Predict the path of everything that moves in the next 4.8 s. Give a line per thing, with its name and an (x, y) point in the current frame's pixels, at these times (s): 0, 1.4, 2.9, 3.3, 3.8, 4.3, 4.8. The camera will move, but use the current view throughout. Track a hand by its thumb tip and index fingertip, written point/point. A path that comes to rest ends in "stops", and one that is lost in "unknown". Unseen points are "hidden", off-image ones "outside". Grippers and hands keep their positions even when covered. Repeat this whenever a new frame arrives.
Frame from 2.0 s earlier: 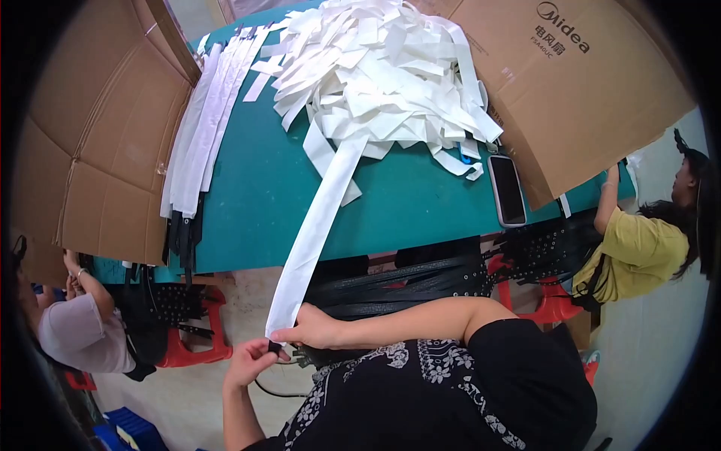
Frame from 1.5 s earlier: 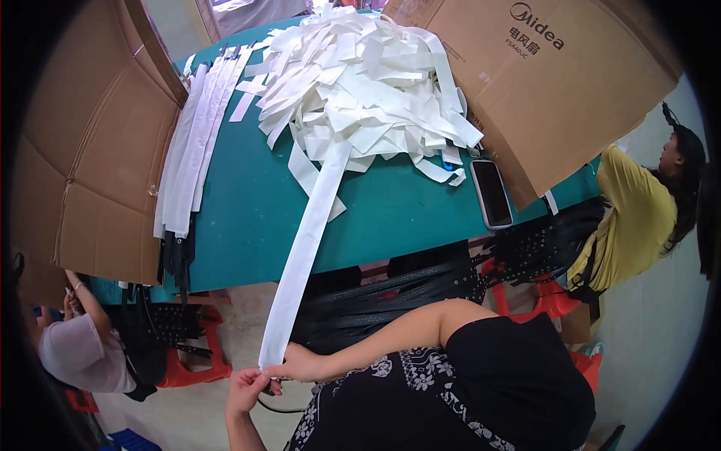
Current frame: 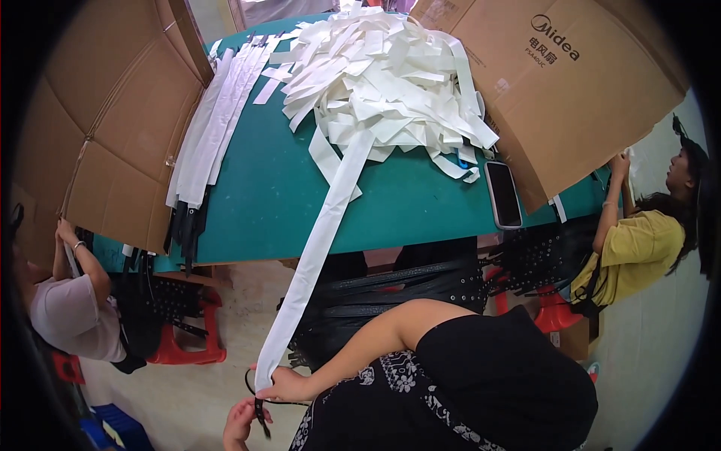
white fabric sleeve: (312, 257) (286, 250) hidden hidden hidden hidden hidden
black belt with eyelets: (259, 406) (286, 250) hidden hidden hidden hidden hidden
black belt with eyelets: hidden hidden (485, 262) (485, 258) (489, 275) (532, 228) (229, 189)
left hand: (248, 406)/(260, 401) (228, 400)/(233, 403) (431, 250)/(424, 245) (434, 286)/(428, 284) (431, 283)/(425, 281) (484, 241)/(481, 213) (251, 202)/(250, 186)
right hand: (260, 395)/(250, 368) (313, 146)/(306, 138) (485, 262)/(479, 276) (479, 255)/(476, 267) (495, 268)/(494, 276) (535, 220)/(523, 230) (317, 180)/(331, 187)

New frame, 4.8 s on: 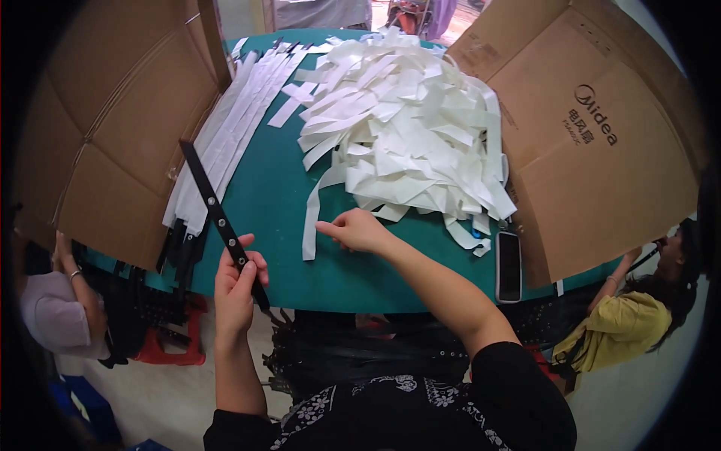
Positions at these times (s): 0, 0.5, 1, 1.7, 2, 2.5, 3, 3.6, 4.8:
black belt with eyelets: (230, 239) (294, 262) (324, 274) (316, 309) (311, 309) (306, 316) (293, 348) (257, 372) (237, 388)
white fabric sleeve: (313, 203) (335, 224) (360, 233) (361, 213) (360, 213) (369, 222) (348, 252) (327, 264) (311, 280)
left hand: (252, 259)/(253, 238) (314, 274)/(315, 282) (352, 301)/(344, 302) (298, 321)/(306, 327) (290, 320)/(298, 328) (286, 327)/(293, 338) (283, 323)/(306, 333) (257, 363)/(264, 370) (233, 383)/(229, 372)
right hand: (323, 231)/(336, 238) (327, 261)/(332, 268) (349, 285)/(344, 285) (374, 239)/(370, 250) (372, 240)/(368, 251) (356, 258)/(354, 262) (306, 324)/(306, 320) (261, 356)/(262, 353) (219, 369)/(230, 375)

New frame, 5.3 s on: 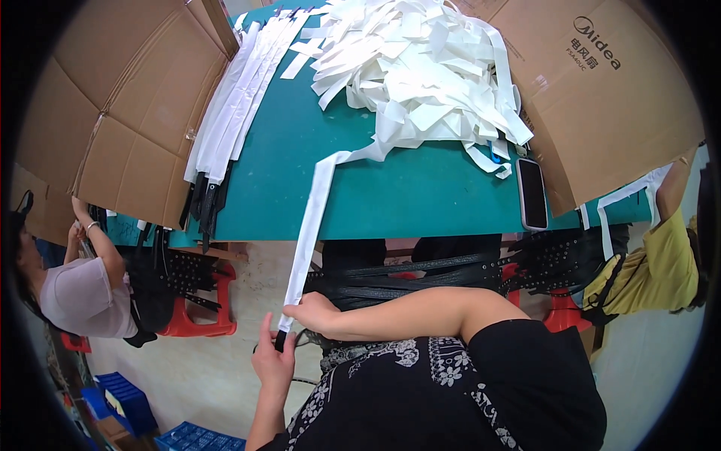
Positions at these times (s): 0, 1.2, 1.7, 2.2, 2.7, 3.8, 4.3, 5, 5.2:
black belt with eyelets: (279, 341) (253, 367) (177, 302) (187, 333) (188, 302) (388, 183) (349, 224) (318, 248) (321, 245)
white fabric sleeve: (315, 209) (331, 213) (253, 278) (262, 297) (332, 247) (453, 90) (455, 100) (423, 141) (425, 138)
left hand: (288, 338)/(265, 317) (229, 367)/(240, 372) (117, 249)/(141, 276) (65, 344)/(72, 343) (75, 275)/(89, 265) (384, 178)/(389, 189) (367, 198)/(373, 211) (328, 233)/(334, 237) (313, 259)/(318, 264)
right hand: (283, 308)/(292, 317) (414, 108)/(392, 114) (324, 264)/(284, 263) (429, 255)/(402, 222) (496, 209)/(484, 202) (399, 162)/(394, 170) (373, 189)/(369, 194) (333, 224)/(331, 227) (335, 221)/(332, 223)

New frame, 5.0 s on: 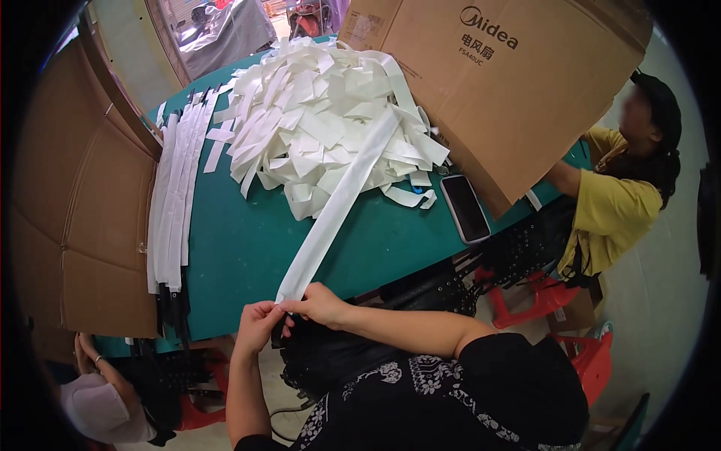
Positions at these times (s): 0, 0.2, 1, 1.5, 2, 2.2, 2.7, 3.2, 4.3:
black belt with eyelets: (278, 327) (280, 323) (277, 371) (266, 372) (308, 261) (305, 258) (313, 273) (297, 282) hidden
white fabric sleeve: (341, 201) (341, 199) (341, 203) (330, 214) (325, 229) (322, 228) (318, 264) (297, 282) hidden
left hand: (282, 312)/(289, 313) (278, 337)/(284, 339) (270, 359)/(275, 357) (269, 381)/(277, 386) (269, 386)/(274, 390) (260, 390)/(267, 395) (259, 420)/(263, 422) (245, 421)/(248, 422) (251, 249)/(248, 241)
right hand: (283, 304)/(283, 306) (283, 301)/(283, 302) (272, 342)/(271, 340) (267, 351)/(262, 341) (267, 396)/(261, 380) (267, 387)/(259, 363) (274, 396)/(277, 393) (340, 178)/(327, 184) (403, 202)/(406, 199)

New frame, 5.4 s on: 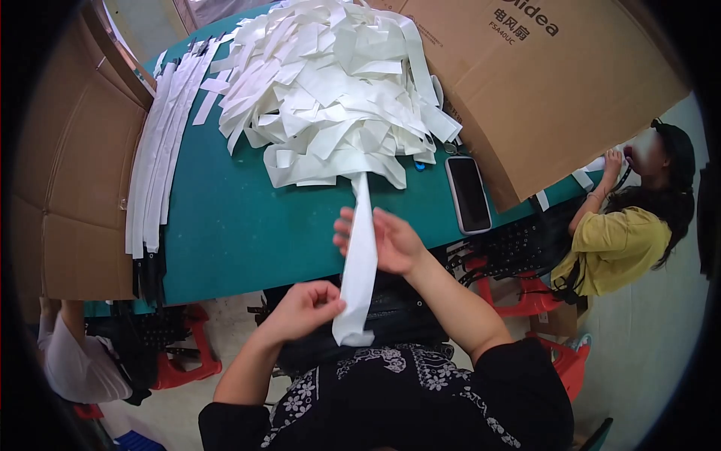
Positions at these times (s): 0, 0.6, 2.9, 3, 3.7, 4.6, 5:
white fabric sleeve: (360, 254) (310, 139) (358, 231) (357, 211) (438, 147) (392, 188) (396, 185)
black belt with eyelets: hidden hidden (446, 268) (446, 264) (322, 240) (319, 263) (340, 240)
left hand: (343, 305)/(341, 308) (246, 307)/(247, 286) (432, 268)/(442, 254) (433, 267)/(445, 254) (309, 269)/(308, 265) (319, 184)/(329, 193) (343, 237)/(347, 232)
right hand: (376, 211)/(346, 213) outside (371, 232)/(380, 232) (370, 210)/(379, 210) (430, 157)/(429, 163) (349, 229)/(341, 222) (360, 211)/(355, 212)

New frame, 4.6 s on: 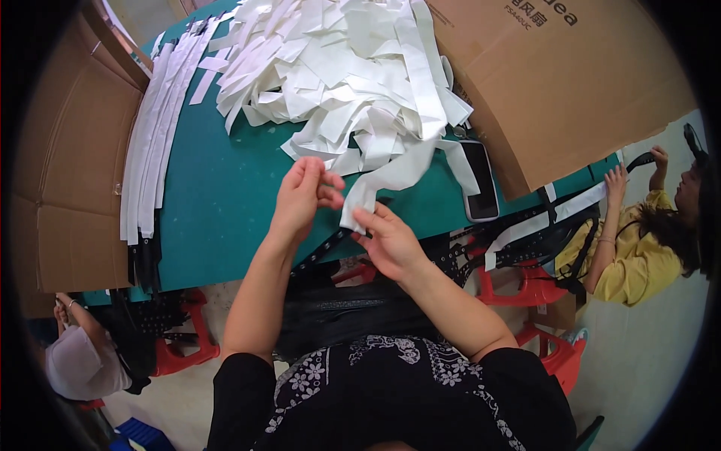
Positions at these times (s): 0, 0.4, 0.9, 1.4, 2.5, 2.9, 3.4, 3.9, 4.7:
white fabric sleeve: (403, 171) (406, 169) (399, 172) (400, 177) (396, 180) (381, 183) (343, 184) (308, 174) (344, 181)
black belt with eyelets: (322, 249) (345, 225) (322, 226) (322, 225) (330, 255) (321, 263) (274, 276) (250, 295) (234, 295)
left hand: (324, 165)/(334, 174) (348, 221)/(352, 216) (348, 227)/(346, 238) (357, 239)/(344, 243) (353, 267)/(346, 272) (355, 278)/(352, 269) (287, 283)/(294, 289) (250, 309)/(257, 306) (235, 297)/(242, 306)
right hand: (355, 214)/(347, 205) (367, 194)/(361, 195) (364, 212)/(353, 210) (358, 222)/(351, 216) (342, 228)/(340, 215) (332, 257)/(332, 244) (286, 265)/(283, 254) (248, 273)/(249, 262) (240, 280)/(238, 274)

